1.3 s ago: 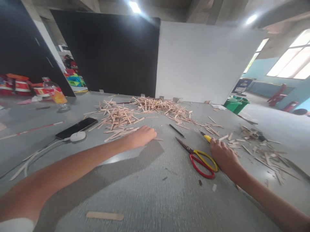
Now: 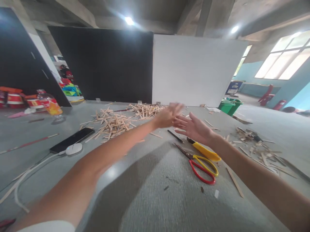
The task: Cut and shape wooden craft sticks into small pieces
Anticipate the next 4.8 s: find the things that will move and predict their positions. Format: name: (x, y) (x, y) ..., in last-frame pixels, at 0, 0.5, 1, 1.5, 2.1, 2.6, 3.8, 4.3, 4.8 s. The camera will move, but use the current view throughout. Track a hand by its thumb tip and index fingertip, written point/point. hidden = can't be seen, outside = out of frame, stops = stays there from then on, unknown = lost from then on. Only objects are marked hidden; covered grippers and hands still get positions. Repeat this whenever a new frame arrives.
black pen: (175, 136) (175, 136) (175, 136) (175, 136) (174, 136) (177, 136) (193, 176) stops
flat wooden craft stick: hidden hidden (115, 157) (112, 159) (139, 175) (171, 195) (170, 183) stops
left hand: (180, 126)/(186, 116) (191, 137)/(194, 131) (144, 130)/(143, 129) (131, 153)/(130, 149) (144, 168)/(147, 172) (162, 193)/(165, 189) (180, 224)/(174, 193) (181, 224)/(177, 197) outside/(175, 197)
right hand: (185, 118)/(175, 131) (172, 145)/(162, 131) unknown

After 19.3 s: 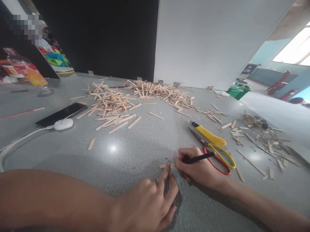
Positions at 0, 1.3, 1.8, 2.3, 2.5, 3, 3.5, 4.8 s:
black pen: (195, 159) (196, 159) (197, 159) (197, 157) (198, 155) (201, 155) (202, 157) (149, 133)
left hand: (172, 208)/(174, 179) (172, 208)/(173, 178) (172, 208)/(173, 179) (170, 203)/(174, 176) (175, 203)/(175, 177) (175, 209)/(175, 173) (171, 205)/(175, 170) (175, 206)/(175, 169)
right hand: (172, 160)/(185, 169) (173, 161)/(185, 170) (173, 161)/(186, 170) (173, 157)/(183, 166) (172, 154)/(183, 163) (172, 149)/(181, 160) (171, 150)/(181, 161) (205, 134)/(207, 137)

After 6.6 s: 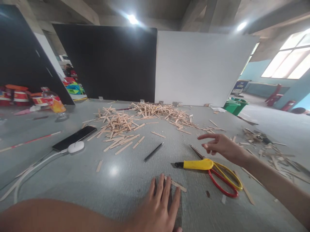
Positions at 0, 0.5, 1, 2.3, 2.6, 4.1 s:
left hand: (176, 226)/(180, 189) (176, 226)/(179, 189) (179, 228)/(182, 188) (181, 228)/(180, 189) (180, 228)/(181, 189) (184, 228)/(180, 189)
right hand: (202, 145)/(197, 140) (202, 145)/(198, 140) (200, 143)/(195, 138) (212, 137)/(209, 134) (214, 135)/(210, 131) (223, 141)/(211, 127)

